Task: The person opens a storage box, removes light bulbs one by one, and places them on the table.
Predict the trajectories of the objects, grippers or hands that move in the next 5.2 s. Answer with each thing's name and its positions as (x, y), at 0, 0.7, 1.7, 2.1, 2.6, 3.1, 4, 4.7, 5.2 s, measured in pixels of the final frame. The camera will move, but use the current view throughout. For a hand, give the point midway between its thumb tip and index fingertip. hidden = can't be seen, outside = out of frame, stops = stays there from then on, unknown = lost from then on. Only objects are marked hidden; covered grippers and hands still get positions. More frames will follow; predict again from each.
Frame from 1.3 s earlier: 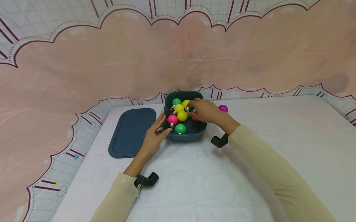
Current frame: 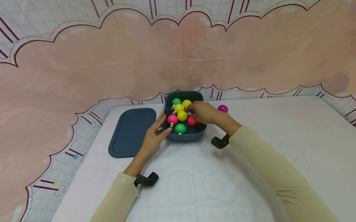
pink light bulb: (192, 120) (188, 122) (186, 124) (185, 118) (195, 108) (210, 104) (234, 103) (238, 110) (237, 112)
right hand: (186, 116) (184, 120) (181, 125) (179, 119) (189, 108) (204, 104) (229, 101) (233, 108) (232, 109)

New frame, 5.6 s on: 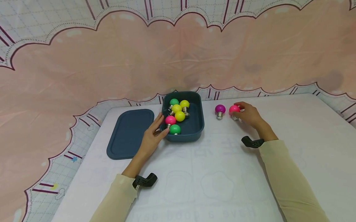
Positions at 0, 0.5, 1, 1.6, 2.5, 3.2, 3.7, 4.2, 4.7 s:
right hand: (229, 109) (229, 108) (229, 108) (230, 108) (229, 109) (231, 106) (228, 100) stops

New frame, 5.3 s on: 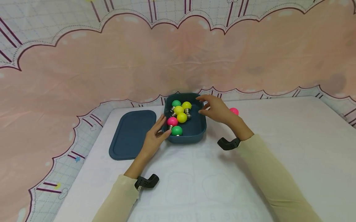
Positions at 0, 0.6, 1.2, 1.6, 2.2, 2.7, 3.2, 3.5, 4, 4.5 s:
yellow light bulb: (182, 118) (182, 118) (183, 120) (183, 120) (186, 111) (199, 104) (223, 99) (237, 98) (248, 104) (248, 111)
right hand: (194, 106) (177, 114) (177, 120) (177, 121) (181, 111) (193, 104) (218, 99) (231, 97) (243, 103) (242, 110)

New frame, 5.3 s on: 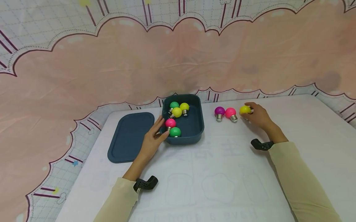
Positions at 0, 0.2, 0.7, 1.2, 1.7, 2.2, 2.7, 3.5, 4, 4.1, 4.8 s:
right hand: (240, 109) (240, 109) (239, 109) (241, 106) (237, 102) (219, 100) (197, 103) (172, 118) (169, 124) stops

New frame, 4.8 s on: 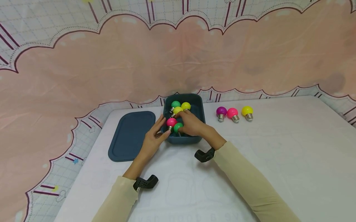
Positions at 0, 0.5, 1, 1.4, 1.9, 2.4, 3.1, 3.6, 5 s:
green light bulb: (179, 128) (180, 126) (180, 125) (181, 118) (190, 112) (213, 103) (243, 96) (258, 98) (261, 111)
right hand: (173, 124) (174, 122) (174, 125) (174, 118) (184, 111) (208, 102) (238, 94) (254, 95) (256, 109)

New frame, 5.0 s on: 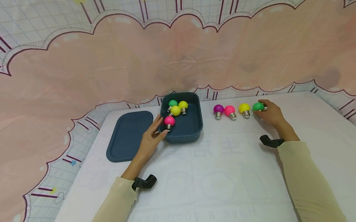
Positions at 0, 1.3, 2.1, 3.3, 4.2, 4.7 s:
right hand: (253, 106) (256, 107) (257, 107) (238, 96) (191, 103) (176, 107)

